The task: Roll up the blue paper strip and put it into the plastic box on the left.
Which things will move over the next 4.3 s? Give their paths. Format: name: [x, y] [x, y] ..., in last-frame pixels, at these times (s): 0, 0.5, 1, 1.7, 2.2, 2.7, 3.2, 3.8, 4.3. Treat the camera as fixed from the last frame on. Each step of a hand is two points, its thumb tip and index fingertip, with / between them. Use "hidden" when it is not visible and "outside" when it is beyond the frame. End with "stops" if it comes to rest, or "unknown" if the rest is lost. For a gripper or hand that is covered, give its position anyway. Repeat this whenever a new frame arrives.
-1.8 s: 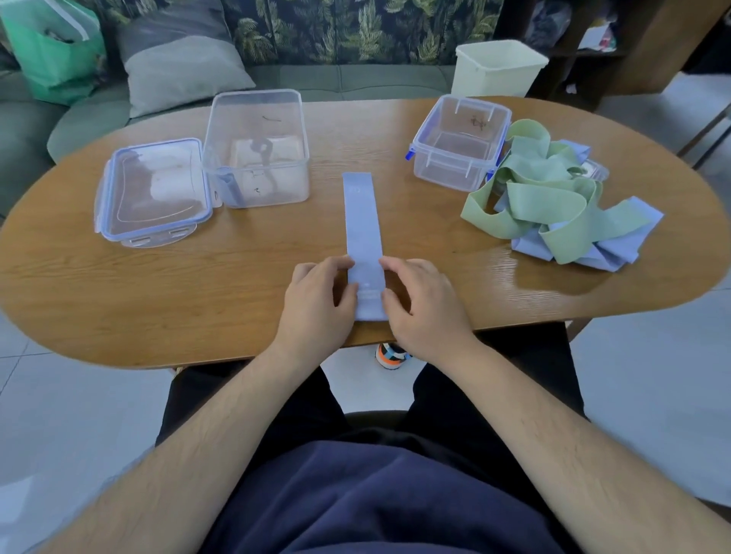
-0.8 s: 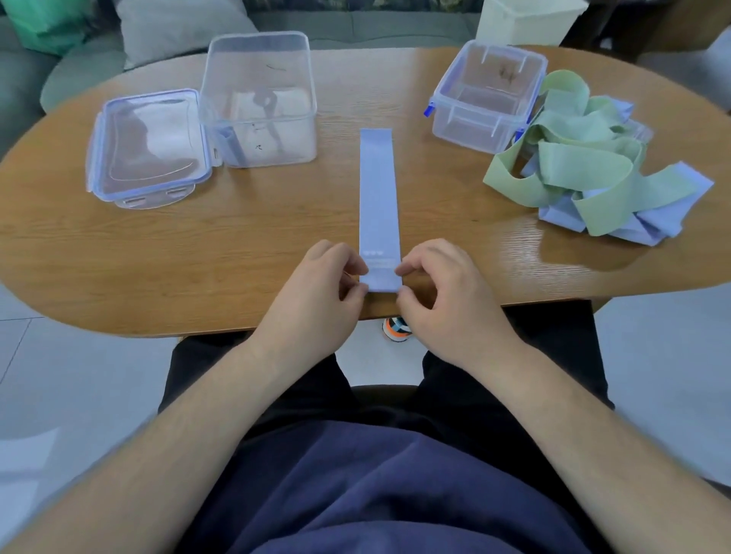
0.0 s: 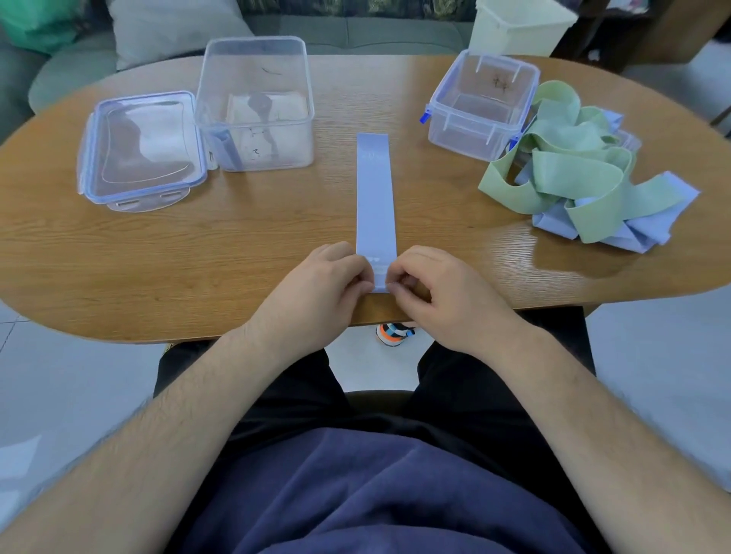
blue strip: [376, 212] [376, 211] [375, 208] [376, 205] [377, 202] [376, 198] [377, 208] [375, 202] [376, 198]
left hand: [365, 282]/[366, 286] [363, 281]/[368, 285] [364, 275]/[363, 280] [362, 268]/[363, 270] [361, 264]/[362, 264] [366, 254]/[362, 249] [366, 258]/[364, 261] [367, 251]/[364, 251] [361, 244]/[364, 245]
right hand: [395, 284]/[394, 289] [399, 290]/[386, 290] [388, 276]/[385, 285] [399, 270]/[393, 275] [402, 268]/[395, 265] [394, 258]/[390, 247] [394, 266]/[391, 262] [397, 253]/[390, 248] [391, 253]/[389, 246]

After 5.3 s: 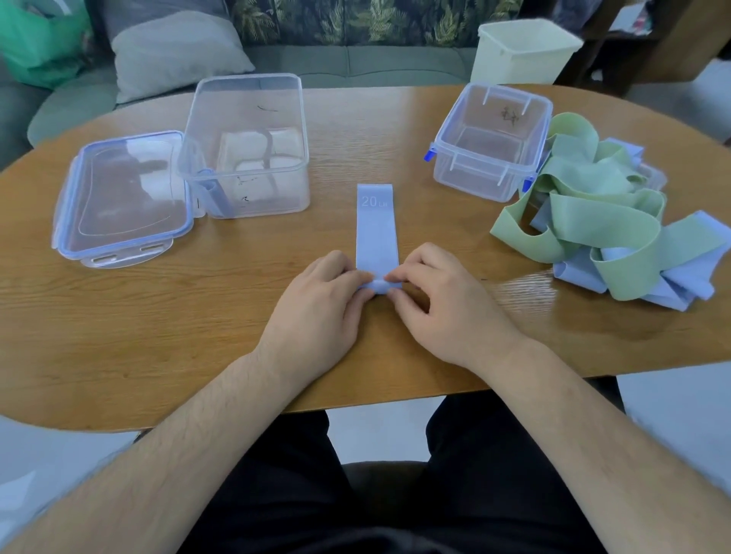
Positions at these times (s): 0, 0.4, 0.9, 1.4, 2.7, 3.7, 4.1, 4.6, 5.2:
blue strip: [377, 240] [378, 237] [377, 232] [377, 225] [382, 256] [381, 276] [384, 305] [375, 305] [360, 294]
left hand: [365, 286]/[366, 276] [366, 277]/[366, 268] [372, 269]/[366, 259] [365, 253]/[367, 241] [365, 259]/[370, 257] [389, 287]/[379, 263] [398, 331]/[377, 294] [384, 316]/[373, 288] [373, 308]/[368, 285]
right hand: [392, 288]/[387, 278] [394, 285]/[391, 271] [396, 267]/[391, 251] [394, 245]/[389, 242] [402, 275]/[400, 259] [403, 265]/[399, 269] [379, 313]/[394, 307] [388, 296]/[377, 302] [370, 297]/[376, 261]

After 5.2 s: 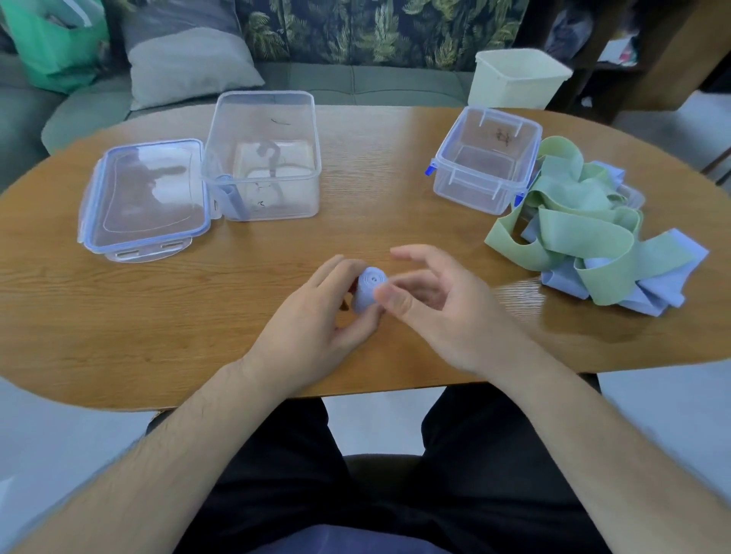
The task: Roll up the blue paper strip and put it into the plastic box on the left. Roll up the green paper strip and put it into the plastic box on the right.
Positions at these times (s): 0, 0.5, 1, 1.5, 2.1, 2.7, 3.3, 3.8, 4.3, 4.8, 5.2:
blue strip: [369, 289] [295, 227] [264, 216] [242, 182] [249, 191] [248, 195] stops
left hand: [380, 302]/[375, 282] [303, 234]/[304, 228] [259, 222]/[260, 235] [253, 212]/[206, 176] [261, 232]/[220, 184] [260, 233]/[225, 190] [260, 232]/[227, 191] [247, 232]/[226, 192] [266, 223]/[264, 189] [503, 239]/[510, 236] [562, 240]/[571, 205]
right hand: [379, 290]/[383, 261] [308, 222]/[312, 227] [270, 205]/[275, 226] [260, 183]/[247, 165] [260, 188]/[242, 178] [260, 189]/[245, 189] [255, 186]/[237, 194] [251, 178]/[253, 200] [292, 191]/[292, 203] [521, 244]/[512, 245] [610, 250]/[613, 226]

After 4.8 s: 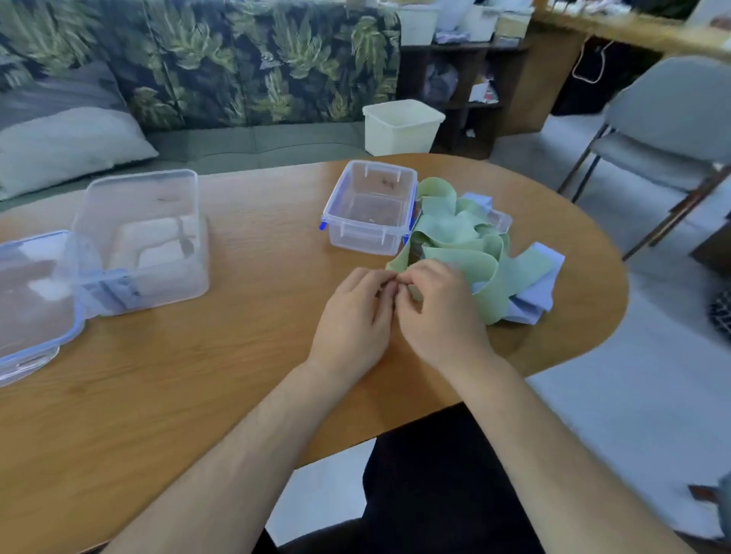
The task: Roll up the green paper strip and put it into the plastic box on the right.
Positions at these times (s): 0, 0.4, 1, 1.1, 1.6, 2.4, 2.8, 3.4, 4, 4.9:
green strip: hidden hidden hidden hidden hidden hidden [461, 196] [450, 207] [452, 215] [291, 306]
green strip: [468, 265] [456, 270] [449, 277] [456, 279] [450, 307] [438, 307] stops
green strip: hidden hidden hidden hidden [452, 244] [465, 254] [455, 247] [493, 224] [485, 259] [451, 242]
left hand: [386, 285]/[394, 280] [442, 273]/[443, 241] [477, 291]/[452, 269] [456, 281]/[437, 286] [448, 269]/[445, 265] [462, 227]/[474, 208] [442, 236]/[452, 231] [458, 230]/[444, 200] [428, 212]/[447, 207] [278, 238]/[282, 245]
right hand: [403, 287]/[397, 288] [482, 275]/[480, 254] [462, 242]/[458, 219] [451, 246]/[450, 237] [473, 257]/[471, 247] [468, 220]/[483, 218] [479, 233]/[477, 206] [528, 169]/[524, 165] [509, 242]/[505, 220] [295, 239]/[313, 217]

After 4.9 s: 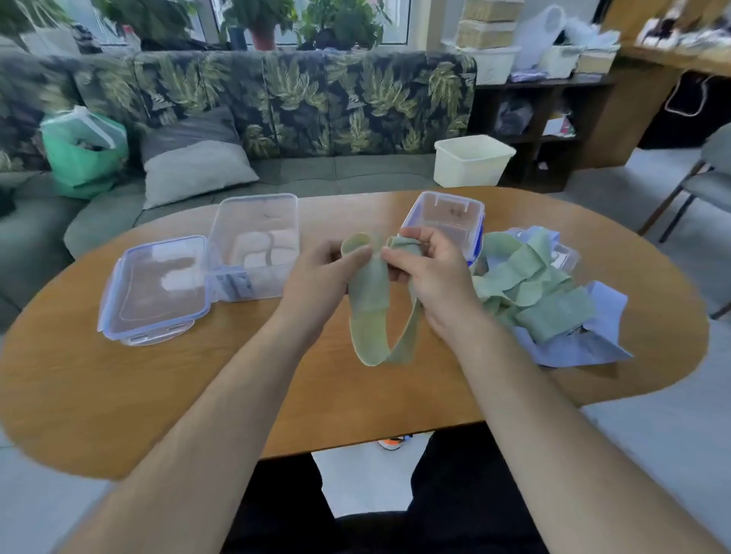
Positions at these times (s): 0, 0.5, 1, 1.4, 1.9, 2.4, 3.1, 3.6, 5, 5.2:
green strip: [372, 306] [351, 311] [364, 303] [359, 304] [357, 304] [353, 272] [334, 269] [344, 248] [375, 375] [368, 360]
left hand: [371, 251]/[370, 258] [331, 262]/[322, 247] [311, 235]/[314, 243] [286, 240]/[292, 248] [303, 231]/[310, 238] [307, 194]/[312, 200] [313, 197]/[317, 201] [332, 161]/[332, 182] [338, 286]/[332, 267] [334, 276]/[333, 261]
right hand: [381, 254]/[396, 238] [410, 258]/[406, 262] [420, 279]/[419, 296] [435, 272]/[423, 291] [417, 289]/[416, 287] [407, 312]/[402, 295] [391, 248]/[388, 227] [359, 170]/[358, 178] [369, 281]/[370, 268] [372, 277]/[369, 262]

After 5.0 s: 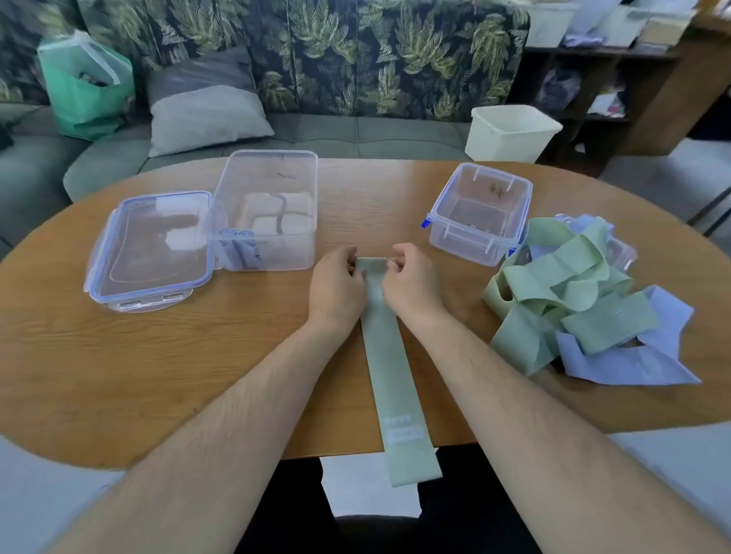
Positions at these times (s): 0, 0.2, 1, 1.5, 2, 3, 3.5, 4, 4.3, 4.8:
green strip: [391, 368] [385, 351] [381, 330] [379, 326] [378, 322] [376, 331] stops
left hand: [357, 264]/[352, 242] [354, 252]/[354, 235] [358, 260]/[359, 245] [358, 294]/[359, 276] [362, 310]/[363, 290] [355, 386]/[362, 359] [357, 391]/[362, 360] [358, 393]/[363, 373] [358, 401]/[363, 393] [370, 416]/[370, 415]
right hand: [394, 262]/[395, 246] [398, 257]/[395, 239] [402, 263]/[399, 240] [402, 297]/[397, 271] [406, 320]/[397, 292] [406, 398]/[390, 364] [406, 392]/[394, 366] [403, 398]/[394, 377] [396, 420]/[387, 415] [397, 420]/[387, 420]

